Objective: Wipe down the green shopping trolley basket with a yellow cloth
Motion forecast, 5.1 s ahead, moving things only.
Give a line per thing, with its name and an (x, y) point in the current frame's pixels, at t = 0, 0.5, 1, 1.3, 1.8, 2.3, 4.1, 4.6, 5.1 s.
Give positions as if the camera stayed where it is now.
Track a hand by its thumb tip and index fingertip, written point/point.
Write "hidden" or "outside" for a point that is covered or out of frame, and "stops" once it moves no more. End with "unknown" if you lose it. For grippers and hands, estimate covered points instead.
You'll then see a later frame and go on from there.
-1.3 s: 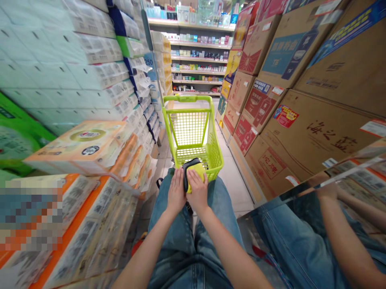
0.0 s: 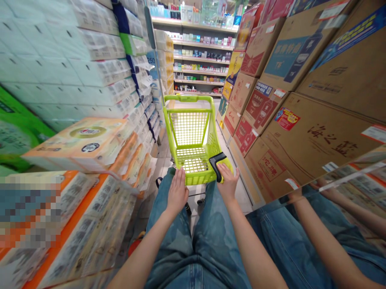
yellow cloth with dark edge: (221, 166) (206, 171) (191, 173) (219, 169) (194, 173) (205, 170) (194, 170) (197, 171) (199, 171)
right hand: (219, 179)/(214, 166) (208, 183)/(201, 170) (187, 185)/(181, 171) (219, 180)/(212, 168) (192, 185)/(185, 172) (203, 181)/(198, 170) (199, 178)/(194, 166) unknown

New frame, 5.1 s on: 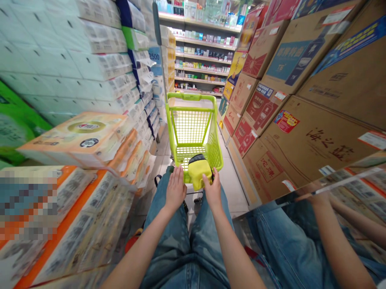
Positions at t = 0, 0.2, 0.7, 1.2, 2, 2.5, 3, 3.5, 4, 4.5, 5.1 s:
yellow cloth with dark edge: (199, 170) (197, 172) (200, 169) (205, 167) (217, 166) (196, 170) (194, 172) (217, 165) (213, 168) (193, 171) (193, 172)
right hand: (206, 179)/(214, 167) (208, 181)/(213, 168) (196, 186)/(192, 168) (210, 178)/(203, 166) (220, 179)/(213, 165) (198, 181)/(189, 168) (191, 181)/(187, 167) (220, 182)/(215, 164) (216, 183)/(208, 167) (192, 185)/(185, 170) (188, 182)/(182, 168)

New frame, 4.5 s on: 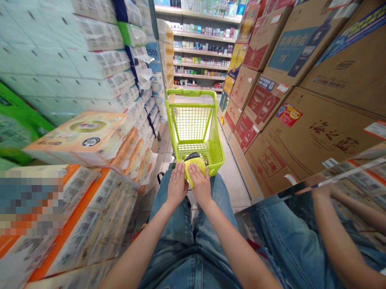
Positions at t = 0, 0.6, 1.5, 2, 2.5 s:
yellow cloth with dark edge: (195, 167) (194, 168) (219, 164) (197, 166) (218, 162)
right hand: (194, 180)/(187, 166) (190, 177)/(184, 164) (221, 175)/(212, 161) (198, 178)/(190, 166) (223, 170)/(214, 161)

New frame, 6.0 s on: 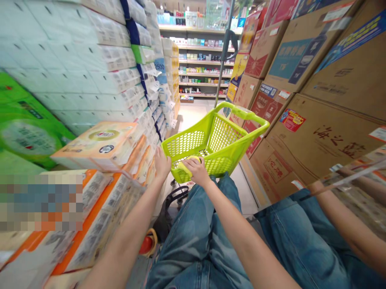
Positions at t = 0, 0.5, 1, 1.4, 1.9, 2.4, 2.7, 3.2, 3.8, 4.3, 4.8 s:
yellow cloth with dark edge: (188, 165) (186, 166) (190, 164) (220, 150) (189, 164) (202, 159) (193, 163) (188, 166) (194, 162) (212, 154) (216, 153)
right hand: (190, 172)/(181, 161) (187, 177)/(181, 164) (196, 172)/(191, 159) (218, 163)/(212, 150) (189, 176)/(182, 163) (199, 169)/(195, 157) (196, 173)/(188, 161) (189, 177)/(182, 163) (192, 173)/(187, 159) (209, 167)/(204, 152) (215, 164)/(208, 151)

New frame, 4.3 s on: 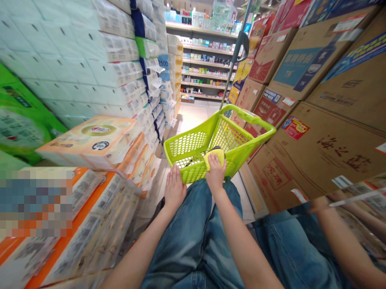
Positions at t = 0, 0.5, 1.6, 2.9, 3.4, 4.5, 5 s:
yellow cloth with dark edge: (215, 157) (219, 157) (190, 167) (190, 166) (191, 168) (220, 156) (211, 159)
right hand: (210, 171)/(206, 155) (216, 169)/(210, 154) (193, 179)/(185, 166) (193, 178)/(184, 166) (190, 176)/(184, 164) (218, 169)/(212, 154) (213, 171)/(204, 157)

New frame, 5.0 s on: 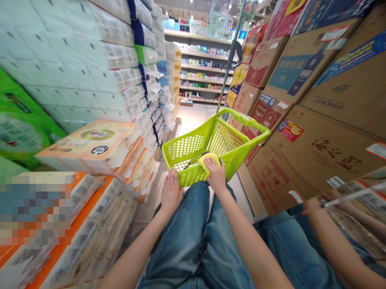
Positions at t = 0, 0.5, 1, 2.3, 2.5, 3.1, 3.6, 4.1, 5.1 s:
yellow cloth with dark edge: (209, 162) (192, 167) (192, 169) (199, 166) (189, 169) (189, 169) (188, 171) (198, 167) (218, 159)
right hand: (210, 174)/(202, 160) (197, 181)/(186, 167) (191, 180)/(185, 165) (196, 178)/(191, 163) (193, 181)/(183, 168) (193, 182)/(184, 169) (187, 182)/(180, 169) (195, 178)/(190, 164) (215, 172)/(210, 157)

